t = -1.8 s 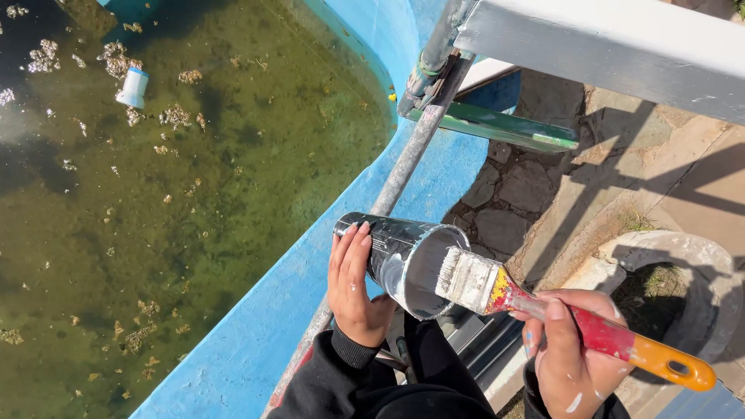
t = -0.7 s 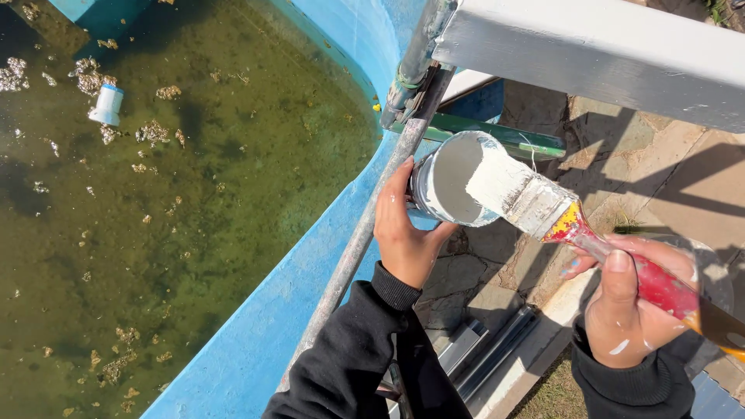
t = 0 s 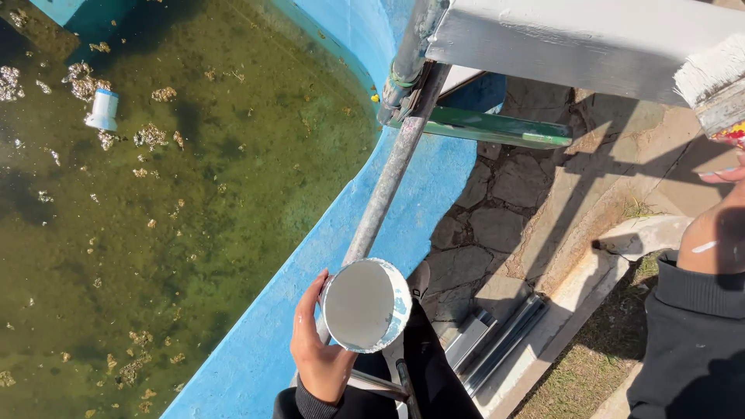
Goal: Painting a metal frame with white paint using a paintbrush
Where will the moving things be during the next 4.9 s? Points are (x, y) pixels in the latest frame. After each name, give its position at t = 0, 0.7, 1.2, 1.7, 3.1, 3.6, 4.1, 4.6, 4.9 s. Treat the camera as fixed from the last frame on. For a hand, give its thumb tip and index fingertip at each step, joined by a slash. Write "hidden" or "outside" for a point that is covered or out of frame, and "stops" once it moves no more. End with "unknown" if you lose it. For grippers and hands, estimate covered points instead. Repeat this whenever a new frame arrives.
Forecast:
dark paint cup with white interior: (365, 305) (377, 352) (370, 363) (368, 377) outside outside outside outside outside
paintbrush with red and yellow handle: (731, 116) outside (590, 133) (722, 136) outside outside outside outside outside
left hand: (368, 318)/(322, 281) (377, 358)/(334, 310) (355, 364)/(329, 325) (345, 379)/(322, 338) outside/(263, 393) outside/(316, 412) (520, 411)/(480, 384) outside/(500, 414) outside
right hand: (724, 184)/(702, 175) outside (597, 136)/(599, 126) (735, 131)/(725, 122) outside outside outside outside outside

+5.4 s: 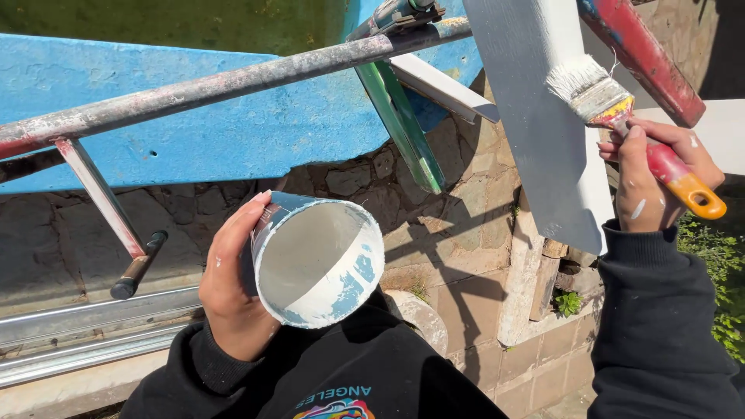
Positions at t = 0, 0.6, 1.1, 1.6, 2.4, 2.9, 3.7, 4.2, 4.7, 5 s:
dark paint cup with white interior: (317, 260) (440, 329) (317, 342) (273, 317) (421, 342) (438, 359) (473, 372) (454, 377) (460, 374) (458, 368)
paintbrush with red and yellow handle: (634, 135) (710, 343) (537, 189) (504, 50) (598, 327) (491, 224) (557, 302) (683, 347) (625, 353) (645, 363)
left hand: (298, 254)/(255, 211) (435, 335)/(397, 294) (300, 341)/(248, 320) (263, 317)/(201, 282) (419, 347)/(376, 310) (427, 356)/(390, 340) (463, 376)/(435, 349) (456, 393)/(423, 369) (458, 390)/(438, 367) (462, 390)/(437, 353)
right hand: (635, 120)/(631, 119) (728, 344)/(734, 333) (525, 200)/(526, 192) (506, 57)/(497, 44) (594, 325)/(594, 322) (490, 228)/(489, 224) (557, 306)/(551, 301) (689, 349)/(682, 342) (645, 363)/(621, 372) (668, 379)/(649, 369)

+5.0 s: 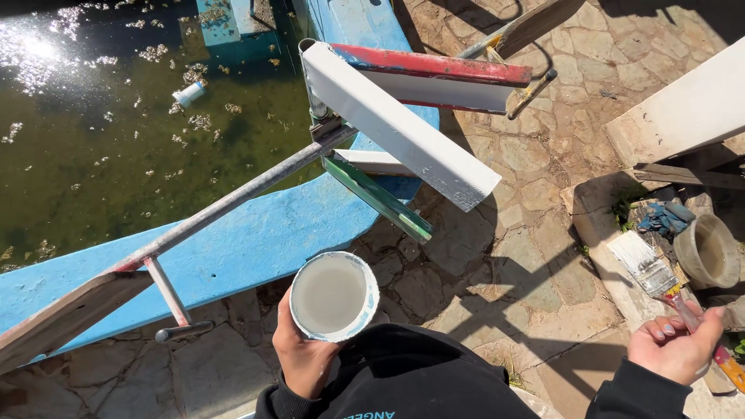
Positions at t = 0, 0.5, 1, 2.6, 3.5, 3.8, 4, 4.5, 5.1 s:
dark paint cup with white interior: (334, 297) (277, 290) (242, 265) (222, 236) (202, 242) (209, 245) (212, 228) (229, 203) (237, 199)
paintbrush with red and yellow handle: (678, 305) (600, 228) (604, 261) (646, 221) (562, 150) (487, 94) (447, 36) (362, 5) (365, 23)
left hand: (352, 321)/(301, 279) (300, 314)/(249, 275) (261, 289)/(214, 252) (234, 257)/(193, 220) (212, 258)/(168, 230) (219, 260)/(173, 235) (224, 243)/(177, 222) (244, 208)/(199, 196) (252, 204)/(210, 193)
right hand: (718, 313)/(689, 311) (628, 222)/(597, 221) (620, 266)/(608, 264) (678, 291)/(673, 301) (588, 169)/(574, 174) (510, 87)/(502, 93) (451, 18)/(461, 31) (352, 7)/(356, 8) (355, 21)/(359, 27)

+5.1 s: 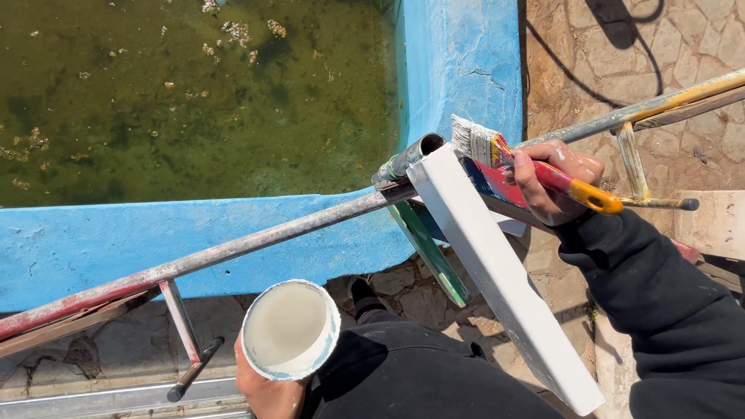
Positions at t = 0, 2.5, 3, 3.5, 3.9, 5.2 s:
dark paint cup with white interior: (290, 329) outside outside outside outside outside
paintbrush with red and yellow handle: (533, 166) hidden hidden outside outside hidden
left hand: (306, 340)/(259, 316) outside/(339, 390) outside outside outside outside

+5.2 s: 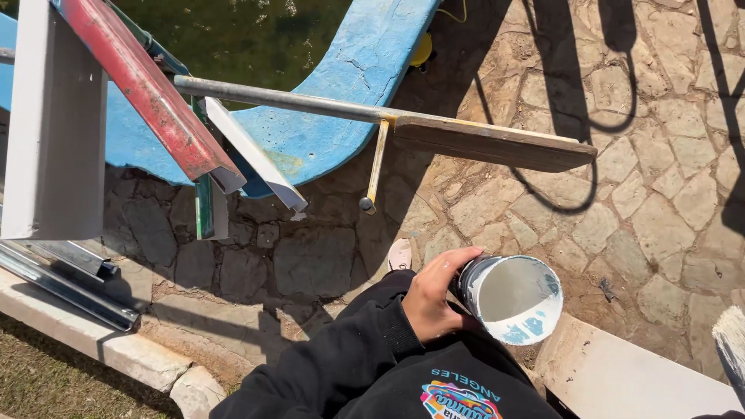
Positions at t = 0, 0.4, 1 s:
dark paint cup with white interior: (511, 298) (532, 238) (550, 224)
left hand: (494, 324)/(480, 254) (517, 257)/(501, 201) (555, 247)/(508, 213)

